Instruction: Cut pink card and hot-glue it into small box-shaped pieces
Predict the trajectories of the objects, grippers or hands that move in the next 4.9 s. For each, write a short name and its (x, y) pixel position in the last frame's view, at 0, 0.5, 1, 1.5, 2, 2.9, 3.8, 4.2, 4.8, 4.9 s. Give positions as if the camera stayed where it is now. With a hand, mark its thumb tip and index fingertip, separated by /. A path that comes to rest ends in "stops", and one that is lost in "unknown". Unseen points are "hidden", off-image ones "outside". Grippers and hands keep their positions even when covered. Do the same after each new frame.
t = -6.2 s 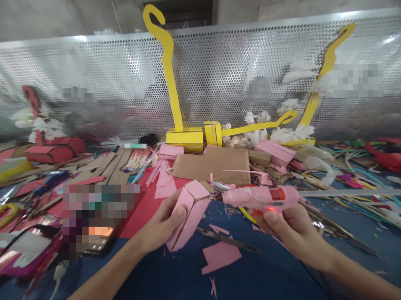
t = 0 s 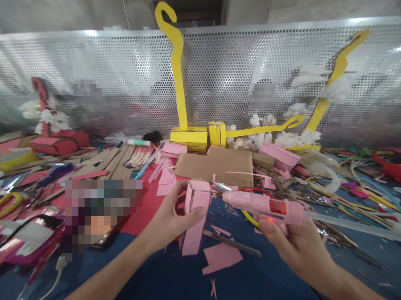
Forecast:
pink card-covered box: (195, 217) (195, 217) (195, 217) (194, 216) (194, 215) (192, 214) (189, 210) (196, 220) (199, 226) (199, 228)
pink hot glue gun: hidden hidden (263, 209) (260, 212) (254, 219) (248, 226) (253, 213) (247, 214) (249, 209) (248, 210)
left hand: (205, 208)/(199, 187) (206, 206)/(200, 187) (205, 205)/(199, 187) (205, 204)/(199, 186) (203, 204)/(198, 185) (201, 200)/(198, 184) (188, 187)/(195, 191) (195, 190)/(209, 195) (197, 197)/(210, 199) (198, 198)/(210, 199)

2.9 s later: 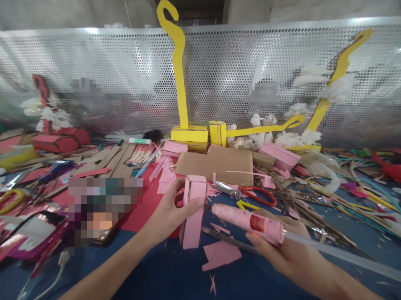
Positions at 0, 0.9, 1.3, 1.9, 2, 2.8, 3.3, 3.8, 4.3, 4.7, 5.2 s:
pink card-covered box: (193, 212) (189, 208) (196, 217) (199, 224) (199, 225) (203, 234) (201, 225) (198, 213) (195, 209) (194, 206) (195, 204)
pink hot glue gun: (248, 223) (253, 211) (247, 212) (249, 207) (248, 208) (257, 197) (257, 196) (248, 207) (249, 210) (248, 211) (243, 229)
left hand: (202, 198)/(198, 182) (188, 185)/(195, 189) (196, 188)/(209, 194) (198, 195)/(210, 197) (199, 196)/(211, 197) (204, 205)/(212, 204) (200, 196)/(211, 199) (195, 188)/(204, 192) (198, 189)/(196, 178) (196, 187)/(192, 176) (197, 188)/(187, 177)
right hand: (249, 230)/(248, 236) (248, 223)/(233, 216) (250, 221)/(255, 251) (252, 216)/(264, 247) (252, 218)/(265, 250) (260, 206)/(264, 236) (262, 207)/(267, 235) (251, 215)/(261, 248) (249, 221)/(262, 247) (245, 221)/(241, 231) (249, 232)/(242, 232)

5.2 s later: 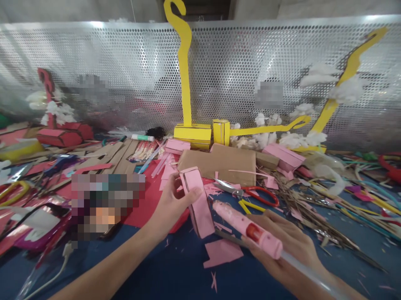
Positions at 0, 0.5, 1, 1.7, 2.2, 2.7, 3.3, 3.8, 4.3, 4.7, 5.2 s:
pink card-covered box: (197, 202) (199, 199) (198, 200) (201, 202) (202, 202) (199, 199) (196, 195) (194, 192) (190, 188) (184, 182) (189, 189)
pink hot glue gun: (246, 228) (244, 235) (244, 234) (246, 235) (246, 235) (246, 235) (248, 235) (249, 235) (249, 233) (250, 232) (264, 212)
left hand: (200, 186)/(190, 174) (201, 189)/(187, 175) (201, 190)/(187, 176) (205, 192)/(191, 178) (204, 191)/(189, 178) (200, 187)/(187, 176) (196, 183)/(184, 171) (193, 181)/(182, 170) (186, 177)/(177, 165) (179, 172)/(172, 160) (180, 171)/(187, 170)
right hand: (253, 231)/(245, 231) (259, 237)/(247, 226) (256, 236)/(247, 228) (256, 237)/(248, 227) (255, 237)/(249, 230) (259, 237)/(249, 231) (261, 241)/(252, 234) (262, 238)/(253, 234) (259, 235)/(253, 232) (263, 236)/(253, 232) (257, 224)/(252, 234)

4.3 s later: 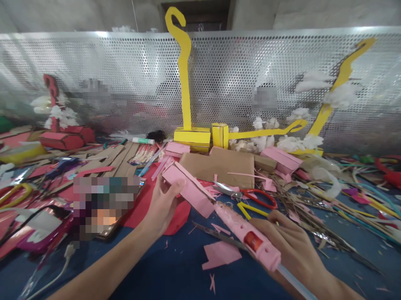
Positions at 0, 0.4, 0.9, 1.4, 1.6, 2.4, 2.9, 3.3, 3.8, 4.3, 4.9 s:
pink card-covered box: (189, 190) (183, 184) (188, 191) (194, 198) (195, 201) (199, 208) (202, 212) (205, 219) (208, 229) (188, 206) (200, 200)
pink hot glue gun: (246, 234) (247, 233) (260, 214) (246, 220) (243, 219) (240, 210) (240, 206) (243, 201) (250, 195) (254, 188) (259, 177)
left hand: (185, 180)/(177, 167) (178, 174)/(172, 163) (180, 174)/(187, 172) (182, 177)/(195, 176) (183, 178)/(196, 178) (193, 189)/(200, 184) (197, 196)/(205, 185) (203, 202)/(210, 188) (213, 219)/(218, 193) (193, 181)/(196, 188) (193, 187)/(197, 186)
right hand: (256, 236)/(250, 233) (259, 237)/(250, 233) (254, 225)/(249, 235) (250, 228)/(249, 252) (248, 228)/(253, 256) (245, 217)/(258, 248) (246, 212)/(255, 239) (250, 206)/(255, 233) (254, 200)/(268, 240) (257, 190)/(250, 213) (262, 181)/(263, 213)

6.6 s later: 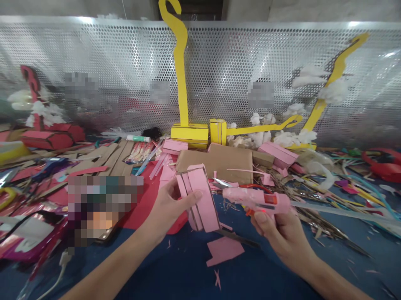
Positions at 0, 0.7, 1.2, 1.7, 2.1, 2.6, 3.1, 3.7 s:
pink card-covered box: (198, 198) (196, 189) stops
pink hot glue gun: (258, 201) (257, 198) (261, 192) (258, 196) stops
left hand: (203, 191)/(196, 180) (203, 198)/(194, 176) (178, 197)/(163, 165) (138, 197)/(133, 179) (125, 208)/(122, 189) (130, 212)/(132, 188) (124, 208)/(116, 187) unknown
right hand: (252, 211)/(267, 235) (254, 209)/(265, 235) (258, 203)/(264, 232) (256, 208)/(265, 235) stops

